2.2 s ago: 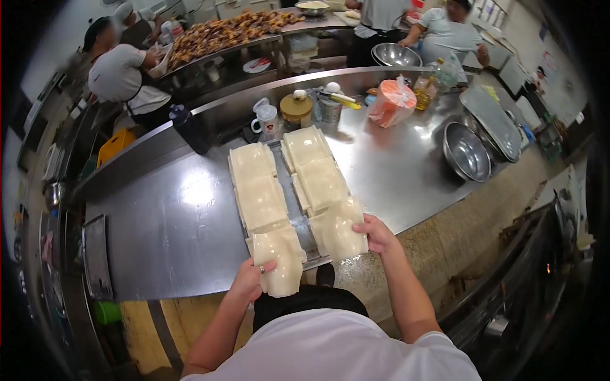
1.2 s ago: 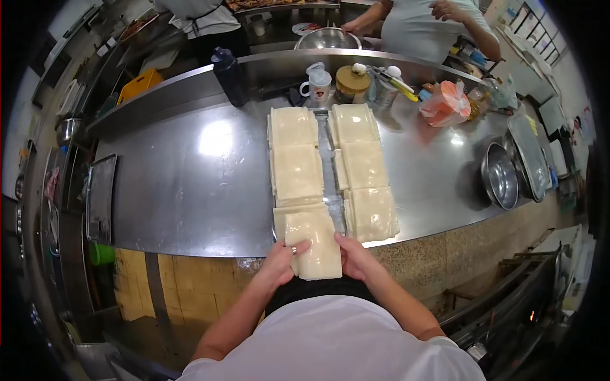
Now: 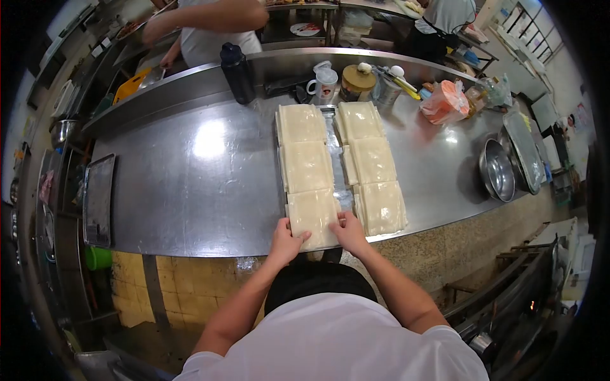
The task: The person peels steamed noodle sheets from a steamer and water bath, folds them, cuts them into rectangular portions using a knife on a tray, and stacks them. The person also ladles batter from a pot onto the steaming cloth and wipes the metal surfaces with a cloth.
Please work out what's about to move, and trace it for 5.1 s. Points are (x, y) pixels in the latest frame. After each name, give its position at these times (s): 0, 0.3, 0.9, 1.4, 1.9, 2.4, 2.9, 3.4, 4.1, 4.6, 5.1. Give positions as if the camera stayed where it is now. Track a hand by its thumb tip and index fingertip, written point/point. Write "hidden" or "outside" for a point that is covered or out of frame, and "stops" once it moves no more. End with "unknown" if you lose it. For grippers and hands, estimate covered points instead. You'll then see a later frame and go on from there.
left hand: (308, 231)/(296, 222) (300, 240)/(286, 230) (271, 262)/(265, 255) (175, 296)/(176, 291) (137, 328)/(138, 325) (123, 350)/(125, 350) (126, 380)/(128, 380) outside outside outside outside
right hand: (331, 224)/(336, 219) (338, 236)/(343, 227) (287, 252)/(285, 240) (189, 290)/(190, 280) (134, 320)/(133, 313) (110, 333)/(111, 332) (115, 366)/(116, 366) outside outside (150, 376)/outside outside

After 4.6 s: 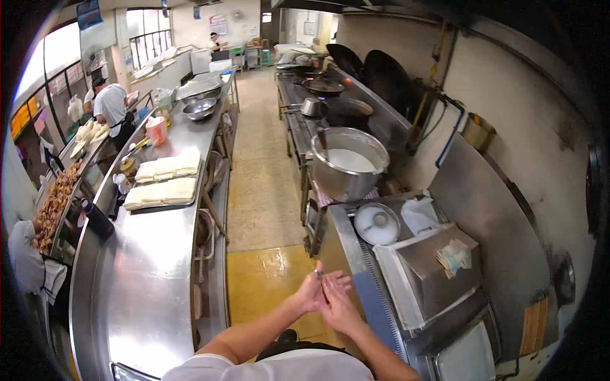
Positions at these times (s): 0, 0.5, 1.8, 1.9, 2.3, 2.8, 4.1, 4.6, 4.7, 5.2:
long-handled metal ladle: (323, 144) (323, 144) (351, 160) (348, 162) (357, 165) (361, 164) (365, 166) (350, 171) (351, 162) (357, 172)
left hand: (320, 263)/(343, 275) (301, 233)/(303, 235) (323, 156)/(325, 153) stops
right hand: (317, 303)/(325, 283) (341, 221)/(345, 224) (358, 150)/(360, 153) (355, 152)/(357, 155) (359, 172)/(363, 165) (364, 151)/(372, 155) (366, 169)/(369, 170) (353, 168)/(357, 168) (352, 168)/(357, 167) (362, 160)/(367, 163)

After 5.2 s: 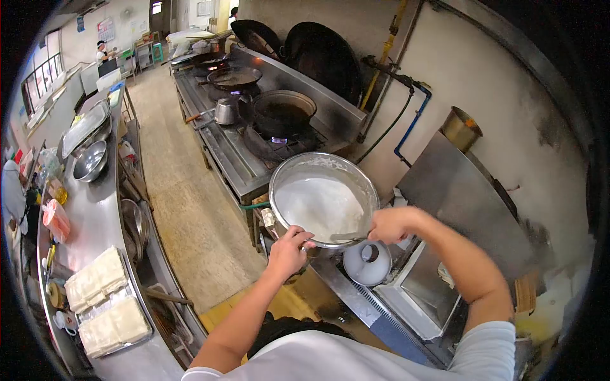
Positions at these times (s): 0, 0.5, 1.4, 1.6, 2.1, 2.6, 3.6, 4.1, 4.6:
long-handled metal ladle: (353, 235) (365, 225) (361, 223) (367, 219) (367, 213) (350, 234) (405, 241) stops
stainless steel steamer lid: (431, 285) (431, 285) (431, 285) (431, 285) (431, 285) (431, 285) (431, 285) (441, 272) (442, 270)
white and blue patterned towel: (445, 275) (445, 275) (445, 275) (445, 275) (445, 275) (445, 275) (445, 275) (452, 265) (455, 264)
left hand: (313, 244)/(312, 238) (312, 244)/(312, 237) (316, 243)/(315, 236) (316, 243)/(315, 236) (316, 243)/(316, 236) (313, 245)/(314, 238) (361, 296)/(364, 291) (416, 311)/(418, 306) (398, 320)/(397, 314)
right hand: (375, 240)/(382, 241) (388, 244)/(389, 241) (386, 250)/(382, 258) (394, 259)/(387, 255) (389, 254)/(393, 244) (386, 263)/(388, 257) (412, 295)/(421, 279) (460, 265)/(462, 268) (462, 264)/(466, 264)

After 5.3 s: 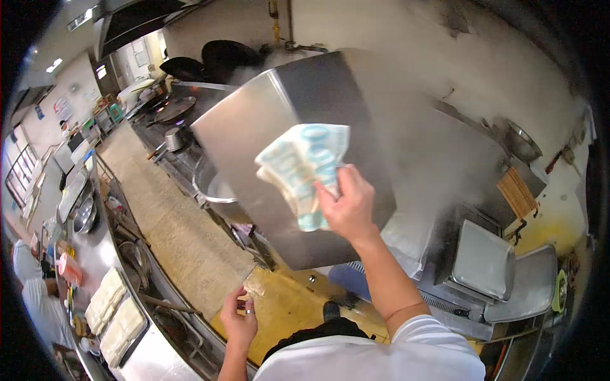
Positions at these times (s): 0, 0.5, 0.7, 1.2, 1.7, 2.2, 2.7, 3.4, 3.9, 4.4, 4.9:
stainless steel steamer lid: (295, 160) (147, 294) (150, 333) (176, 368) (168, 368) (168, 368) (168, 368) (168, 368) hidden hidden hidden
white and blue patterned towel: (304, 171) (138, 321) (140, 351) outside (149, 379) (149, 379) (149, 379) hidden hidden hidden hidden
white steaming cloth with noodle sheet: (408, 238) (408, 238) (408, 238) (408, 238) (408, 238) (408, 238) (408, 238) (408, 238) (408, 238) (408, 238) (406, 193)
left hand: (250, 301)/(242, 288) (183, 380)/(174, 375) outside outside outside outside/(185, 379) (268, 337)/(263, 328) (380, 317)/(374, 308) (396, 245)/(392, 238) (368, 170)/(365, 169) (373, 167)/(373, 166)
right hand: (319, 187)/(332, 181) (148, 325)/(141, 319) (144, 349)/(136, 345) (149, 378)/(145, 374) (139, 378)/(135, 372) (188, 364)/(183, 356) (282, 330)/(281, 319) (396, 318)/(393, 310) (439, 259)/(441, 256) (442, 208)/(440, 209) (440, 201)/(441, 203)

